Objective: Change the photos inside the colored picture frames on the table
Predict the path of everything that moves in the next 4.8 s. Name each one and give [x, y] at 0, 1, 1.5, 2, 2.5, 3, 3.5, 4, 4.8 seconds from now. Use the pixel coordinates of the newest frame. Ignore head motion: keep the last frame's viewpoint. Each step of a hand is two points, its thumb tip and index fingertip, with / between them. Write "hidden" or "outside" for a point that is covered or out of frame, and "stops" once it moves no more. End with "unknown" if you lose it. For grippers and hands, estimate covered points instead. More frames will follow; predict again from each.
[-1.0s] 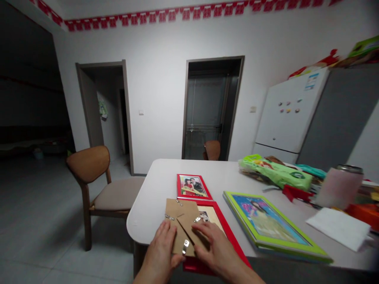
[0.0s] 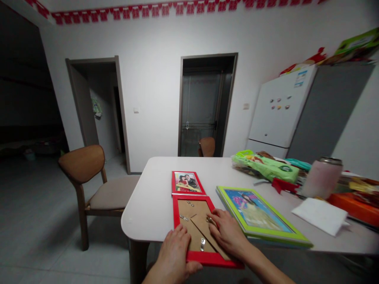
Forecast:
red frame with purple wedding photo: [198, 225] [197, 224] [198, 225] [197, 226] [196, 226] [203, 219] [241, 195] [256, 205] [257, 207]
brown frame backing board: [197, 224] [196, 224] [196, 224] [196, 224] [196, 224] [203, 218] hidden hidden hidden
red frame with red-dress couple photo: [187, 182] [187, 182] [187, 182] [187, 182] [187, 182] [187, 182] [187, 182] [187, 182] [198, 201]
photo of couple with red dress: [187, 182] [187, 182] [187, 182] [187, 182] [187, 182] [187, 182] [187, 182] [187, 182] [198, 201]
left hand: [201, 271]/[193, 238] [201, 270]/[191, 236] [200, 271]/[192, 236] [199, 274]/[191, 236] [200, 273]/[191, 236] [208, 245]/[215, 231] [234, 206]/[213, 187] [240, 226]/[232, 210] [203, 244]/[201, 216]
right hand: [211, 224]/[207, 220] [210, 255]/[199, 254] [193, 224]/[185, 220] [190, 213]/[186, 212] [192, 198]/[193, 201] [231, 209]/[224, 206] [257, 201]/[254, 192] [272, 202]/[267, 196] [209, 231]/[197, 220]

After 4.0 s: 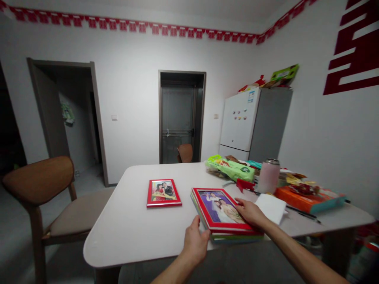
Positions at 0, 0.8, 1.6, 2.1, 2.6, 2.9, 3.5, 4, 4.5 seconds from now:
red frame with red-dress couple photo: [163, 192] [171, 211] [153, 222] [163, 231] [163, 233] stops
brown frame backing board: hidden hidden [155, 220] [162, 230] stops
photo of couple with red dress: [163, 192] [171, 211] hidden hidden hidden hidden hidden hidden hidden
left hand: [207, 232]/[201, 215] [174, 257]/[173, 227] [146, 232]/[134, 211] [146, 263]/[138, 240] [152, 271]/[147, 244] [157, 276]/[156, 254] [156, 278]/[155, 247] stops
right hand: [234, 203]/[231, 198] [180, 242]/[169, 232] [166, 230]/[164, 218] [169, 243]/[165, 232] [170, 251]/[163, 237] [164, 249]/[159, 252] [151, 233]/[148, 231] [168, 225]/[164, 225] [169, 218]/[166, 221]

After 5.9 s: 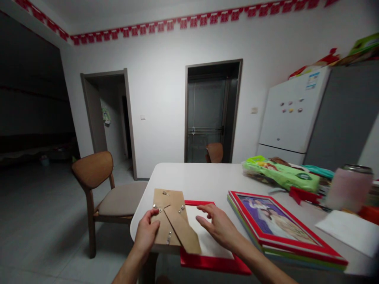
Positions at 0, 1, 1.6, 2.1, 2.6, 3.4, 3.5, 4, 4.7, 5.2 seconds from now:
brown frame backing board: [171, 219] [154, 223] [154, 223] [154, 223] [154, 223] [154, 223] [154, 223] [154, 223] [159, 223] [200, 231]
photo of couple with red dress: [206, 232] [202, 217] [178, 227] [178, 228] [183, 205] [212, 229] [211, 229] [208, 229] [209, 231] hidden
left hand: [160, 222]/[160, 212] [219, 241]/[215, 215] [161, 237]/[161, 223] [163, 240]/[164, 225] [179, 226]/[182, 209] [200, 259]/[198, 235] [202, 263]/[199, 237] [203, 263]/[201, 242] [146, 250]/[151, 228] [202, 261]/[198, 236]
right hand: [200, 218]/[197, 209] [217, 215]/[220, 198] [227, 229]/[223, 218] [202, 224]/[200, 214] [191, 206]/[188, 201] [223, 217]/[216, 211] [222, 216]/[215, 210] [217, 217]/[215, 214] [163, 246]/[163, 226] [223, 249]/[213, 234]

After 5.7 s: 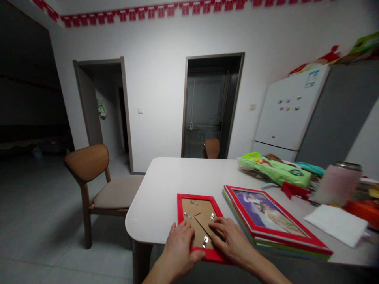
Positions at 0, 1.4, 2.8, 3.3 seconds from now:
left hand: [204, 256]/[198, 236] [206, 263]/[196, 232] [202, 266]/[193, 232] [200, 275]/[191, 234]
right hand: [214, 233]/[208, 224] [209, 251]/[200, 249] [187, 226]/[184, 226] [193, 203]/[194, 205]

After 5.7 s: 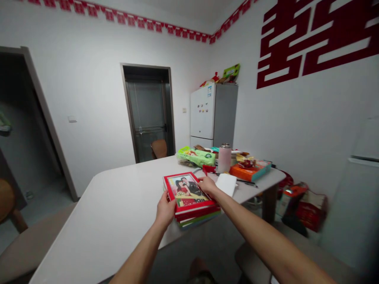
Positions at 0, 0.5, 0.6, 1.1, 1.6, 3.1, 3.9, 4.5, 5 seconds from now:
red frame with purple wedding photo: [197, 213] [183, 217] [170, 213] [141, 203] [134, 188] stops
red frame with red-dress couple photo: [188, 190] [178, 192] [168, 191] [139, 187] [119, 203] [135, 199] [150, 245] [148, 232] [147, 233]
brown frame backing board: hidden hidden hidden hidden hidden hidden [153, 241] [151, 230] [149, 231]
photo of couple with red dress: [188, 190] [178, 191] [168, 190] [139, 186] [118, 200] [136, 198] hidden hidden hidden
stack of green picture frames: [198, 220] [183, 221] [170, 219] [144, 209] [140, 202] stops
left hand: [179, 196]/[172, 187] [172, 210]/[168, 203] [159, 206]/[156, 201] [129, 200]/[128, 200] [124, 168]/[110, 143] [129, 206]/[133, 206] outside/[167, 253] [160, 274]/[156, 242] [139, 283]/[135, 247]
right hand: [193, 183]/[194, 182] [195, 197]/[194, 196] [185, 197]/[185, 195] [152, 187]/[153, 185] [126, 173]/[135, 142] [133, 219]/[130, 210] [163, 226]/[156, 221] [163, 221]/[159, 211] [159, 219]/[157, 220]

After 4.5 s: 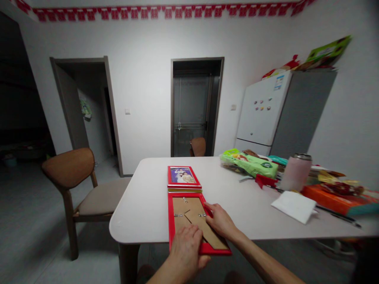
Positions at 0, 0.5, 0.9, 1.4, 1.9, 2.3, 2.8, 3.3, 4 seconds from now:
brown frame backing board: [193, 219] [191, 219] [191, 219] [191, 219] [191, 219] [191, 219] [191, 219] [191, 218] [149, 220]
left hand: [208, 260]/[203, 231] [188, 257]/[183, 227] [188, 256]/[184, 226] [190, 259]/[185, 235] [191, 260]/[185, 241] [190, 259]/[184, 242] [191, 260]/[186, 238] [188, 252]/[183, 223] [137, 221]/[137, 213]
right hand: [209, 215]/[204, 205] [204, 212]/[202, 212] [194, 210]/[191, 207] [179, 210]/[179, 212] [185, 202]/[183, 199] [197, 239]/[189, 231] [195, 237]/[190, 231] [199, 221]/[193, 210] [204, 215]/[203, 210]

